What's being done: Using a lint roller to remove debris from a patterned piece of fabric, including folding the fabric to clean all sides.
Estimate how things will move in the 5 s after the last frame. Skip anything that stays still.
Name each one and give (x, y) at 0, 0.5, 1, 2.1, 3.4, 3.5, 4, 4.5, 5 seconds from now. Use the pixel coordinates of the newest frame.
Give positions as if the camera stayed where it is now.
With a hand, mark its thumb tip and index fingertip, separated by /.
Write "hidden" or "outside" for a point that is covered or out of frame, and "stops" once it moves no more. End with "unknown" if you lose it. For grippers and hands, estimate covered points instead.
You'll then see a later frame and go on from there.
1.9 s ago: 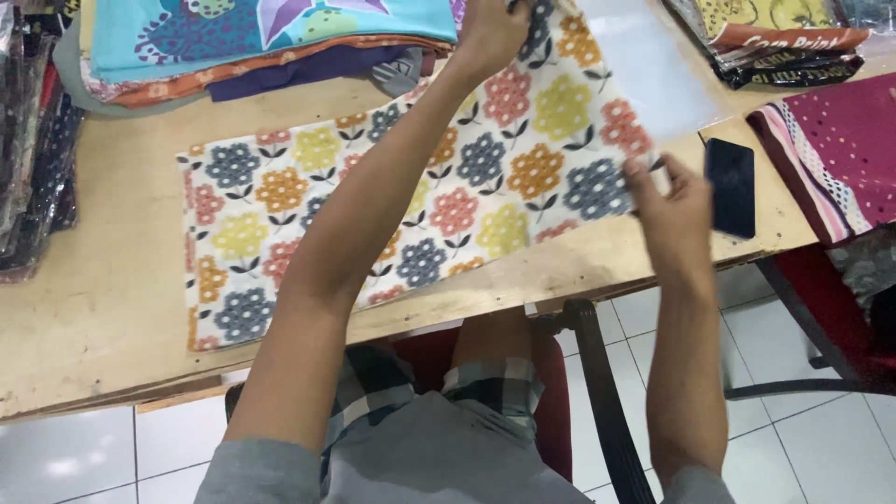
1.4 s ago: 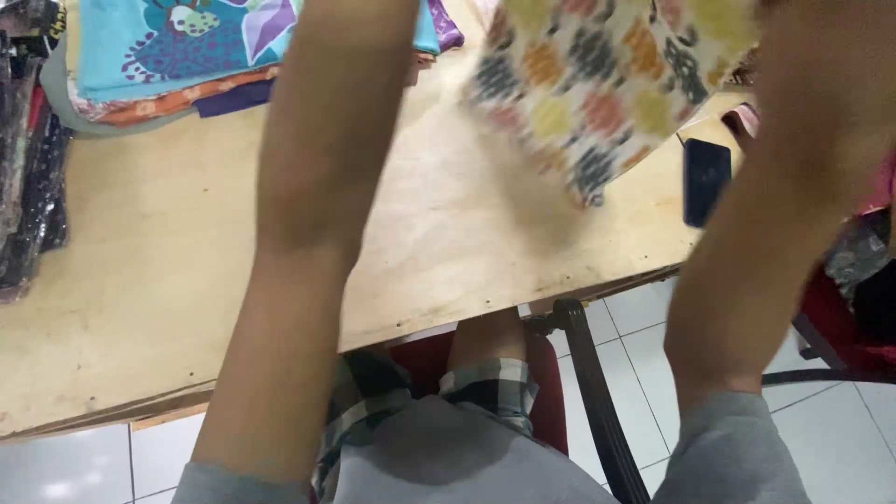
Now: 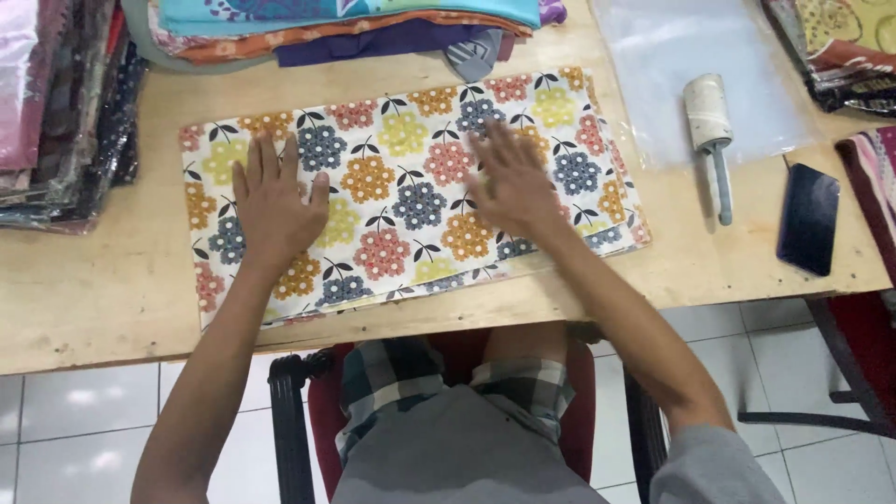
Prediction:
lint roller with gray handle: (711, 136) (711, 136) (714, 132) (395, 230) (511, 207) (462, 240) (572, 207) (555, 204) (481, 236)
left hand: (326, 173)/(295, 138) (325, 205)/(293, 170) (262, 243)/(221, 208) (363, 234)/(341, 195) (393, 241)/(366, 185) (412, 247)/(387, 188) (426, 268)/(394, 202) (422, 270)/(396, 204) (428, 266)/(403, 204)
right hand: (462, 174)/(467, 130) (482, 192)/(490, 149) (678, 183)/(720, 162) (423, 280)/(435, 264) (518, 262)/(536, 276) (480, 284)/(500, 298) (578, 250)/(597, 272) (554, 253)/(572, 274) (494, 279)/(516, 298)

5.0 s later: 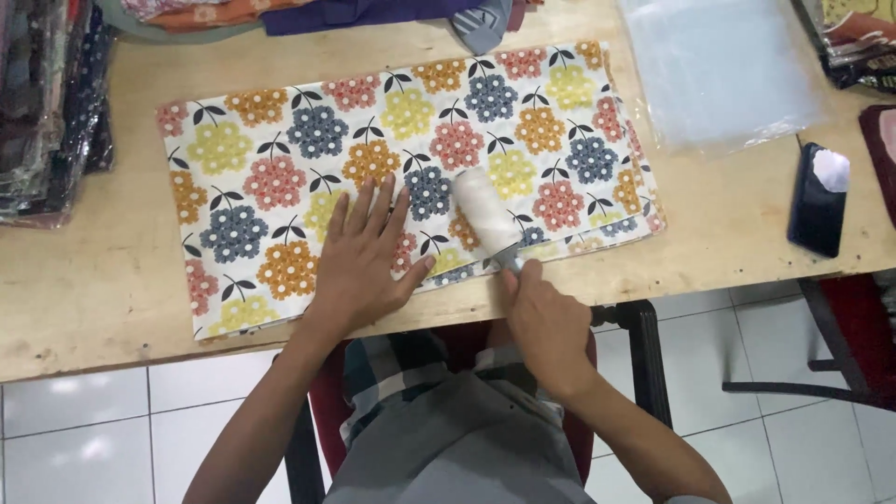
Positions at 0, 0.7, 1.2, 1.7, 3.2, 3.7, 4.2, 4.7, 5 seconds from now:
lint roller with gray handle: (497, 232) (655, 180) (420, 124) (575, 83) (604, 134) (557, 198) (657, 177) (280, 289) (331, 243)
left hand: (437, 262)/(408, 195) (430, 252)/(406, 188) (383, 130)/(340, 81) (382, 129)/(336, 77) (400, 153)/(364, 92) (423, 243)/(376, 173) (333, 256)/(305, 207) (240, 297)/(214, 252) (245, 299)/(208, 253)
right hand: (506, 274)/(528, 292) (647, 217)/(654, 243) (425, 162)/(450, 176) (571, 121)/(588, 145) (596, 183)/(603, 205) (563, 237)/(579, 258) (643, 218)/(646, 246) (307, 326)/(338, 335) (345, 288)/(373, 295)

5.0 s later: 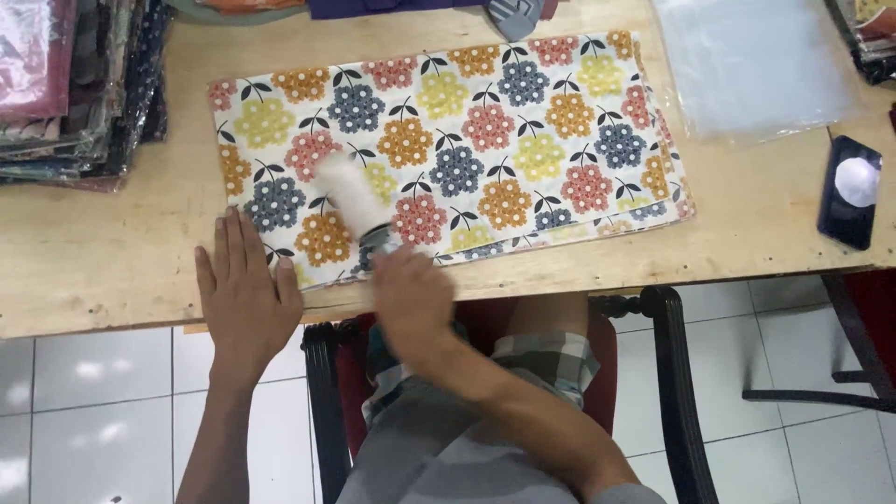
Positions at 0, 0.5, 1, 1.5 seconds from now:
lint roller with gray handle: (365, 216) (658, 167) (444, 122) (405, 95)
left hand: (285, 263)/(251, 219) (284, 264)/(249, 219) (279, 158)/(252, 121) (289, 118)/(234, 80)
right hand: (377, 260)/(403, 268) (646, 198)/(658, 227) (454, 179)/(459, 183) (416, 155)/(427, 145)

